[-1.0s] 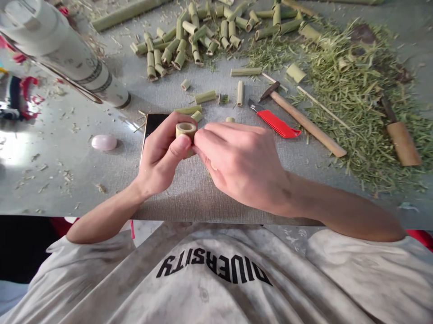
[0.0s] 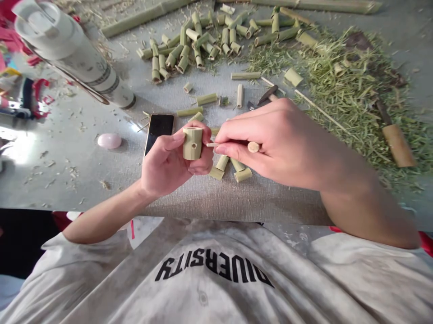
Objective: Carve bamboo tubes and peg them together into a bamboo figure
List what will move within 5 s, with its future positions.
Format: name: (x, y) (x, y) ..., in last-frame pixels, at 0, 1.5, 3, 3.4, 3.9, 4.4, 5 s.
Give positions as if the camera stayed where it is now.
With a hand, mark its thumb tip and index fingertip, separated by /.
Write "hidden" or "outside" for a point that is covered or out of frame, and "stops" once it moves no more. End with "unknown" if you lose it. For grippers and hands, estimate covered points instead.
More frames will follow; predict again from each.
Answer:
wide bamboo tube with a side hole: (193, 143) (205, 144) (198, 148) (198, 154) (204, 162) (204, 163) (201, 159)
wooden-handled carving tool: (252, 147) hidden hidden (223, 160) (214, 165) (214, 165) (211, 160)
small bamboo peg: (212, 145) hidden hidden (279, 96) stops
left hand: (188, 125)/(202, 146) (201, 147)/(213, 126) (199, 154)/(208, 141) (199, 160)/(208, 149) (203, 163)/(210, 162) (203, 165)/(210, 162) (200, 164)/(196, 160)
right hand: (217, 143)/(225, 160) (280, 89)/(282, 93) unknown

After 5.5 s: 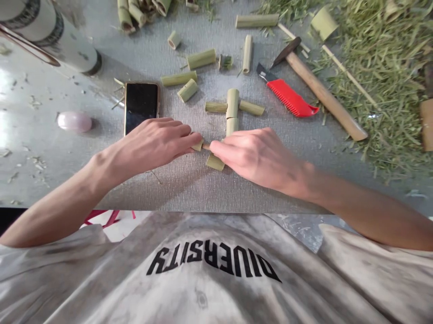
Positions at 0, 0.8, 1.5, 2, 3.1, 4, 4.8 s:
wide bamboo tube with a side hole: (197, 145) (196, 135) (183, 135) (187, 140) (191, 136) (179, 132) (166, 118)
wooden-handled carving tool: (208, 147) (214, 138) (281, 138) (270, 157) (254, 159) (279, 125) (262, 125)
left hand: (194, 148)/(188, 145) (196, 142)/(187, 134) (182, 149)/(185, 122) (186, 148)/(193, 125) (190, 143)/(198, 124) (185, 142)/(184, 111) (150, 111)/(186, 121)
right hand: (226, 151)/(221, 156) (225, 140)/(223, 146) (275, 128)/(263, 135) (262, 148)/(247, 160) (250, 154)/(234, 162) (270, 117)/(258, 126) (257, 121)/(253, 121)

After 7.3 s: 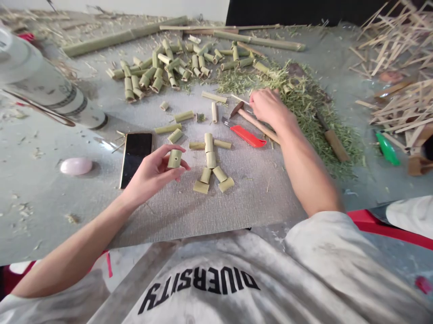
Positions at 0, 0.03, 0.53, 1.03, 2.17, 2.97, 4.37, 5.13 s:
wide bamboo tube with a side hole: (175, 159) (174, 159) (177, 161) (182, 164) (181, 165) (180, 164) (180, 162) (180, 160)
short thin bamboo stick: (244, 101) (244, 100) (230, 83) (206, 122) (256, 101) stops
long thin bamboo stick: (266, 122) (266, 122) (266, 122) (266, 122) (278, 102) (235, 96) (161, 141) (147, 142)
left hand: (187, 169)/(185, 155) (187, 169)/(185, 154) (178, 168)/(186, 149) (186, 166)/(186, 160) (183, 167)/(182, 164) (182, 165)/(181, 165) (180, 163)/(182, 164) (182, 161)/(182, 161)
right hand: (247, 101)/(245, 108) (247, 100)/(245, 106) (221, 106)/(226, 104) (191, 144)/(198, 143) (262, 95)/(273, 95) unknown

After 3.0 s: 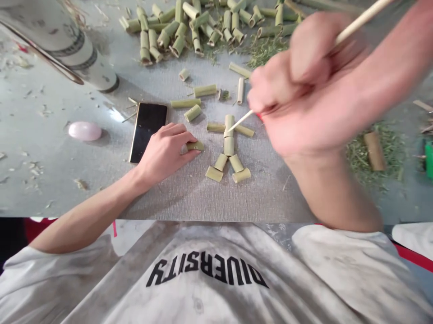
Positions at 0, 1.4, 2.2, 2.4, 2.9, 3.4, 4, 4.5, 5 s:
wide bamboo tube with a side hole: (194, 146) (195, 144) (197, 142) (198, 146) (186, 150) (175, 166) (183, 166) (155, 148) (164, 125)
long thin bamboo stick: (311, 58) (189, 114) (172, 111) (164, 110) (195, 105) (264, 87) (240, 108) (226, 110) hidden
left hand: (197, 148)/(195, 147) (194, 145)/(196, 146) (199, 144)/(198, 143) (196, 147)/(202, 142) (200, 158)/(196, 131) (203, 181)/(190, 156) (199, 163)/(173, 159) (182, 148)/(169, 161) (176, 116)/(172, 129)

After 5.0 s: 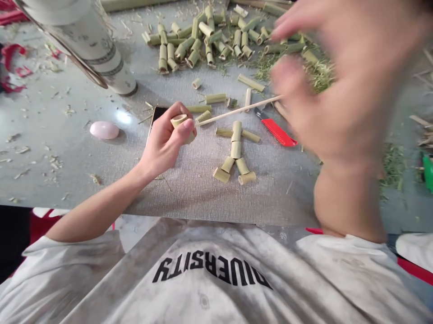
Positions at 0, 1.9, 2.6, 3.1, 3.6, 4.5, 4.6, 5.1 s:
wide bamboo tube with a side hole: (183, 127) (207, 166) (210, 148) (207, 146) (207, 146) (211, 149) stops
wooden-handled carving tool: (318, 114) (318, 114) (318, 114) (318, 106) (329, 98) (258, 150) (253, 150) (259, 152)
long thin bamboo stick: hidden hidden (338, 98) (330, 104) stops
left hand: (197, 119)/(189, 131) (216, 163)/(215, 157) (215, 151)/(216, 144) (216, 152)/(213, 142) (220, 151)/(211, 143) (223, 158)/(216, 148) stops

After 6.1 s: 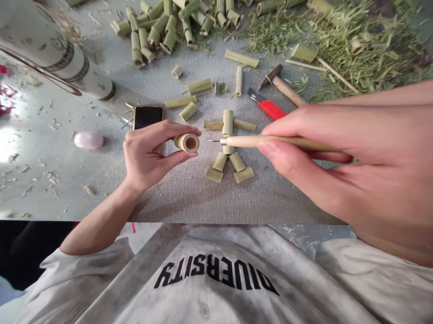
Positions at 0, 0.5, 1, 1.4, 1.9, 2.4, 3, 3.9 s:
wide bamboo tube with a side hole: (187, 142) (193, 146) (186, 143) (193, 146) (196, 150) (196, 153) (193, 152) (182, 149)
wooden-handled carving tool: (279, 143) (219, 151) (247, 151) (219, 150) (219, 153) (213, 155) (212, 151) (261, 158)
left hand: (201, 153)/(199, 133) (206, 155)/(203, 140) (197, 150)/(197, 129) (203, 155)/(206, 133) (208, 157)/(205, 146) (204, 159)/(209, 145) (196, 157)/(203, 140) (198, 163)/(196, 132)
right hand: (264, 134)/(277, 166) (227, 152)/(237, 161) (251, 148)/(291, 178) (230, 151)/(240, 161) (232, 155)/(243, 170) (223, 157)/(231, 166) (215, 148)/(224, 158) (237, 147)/(259, 174)

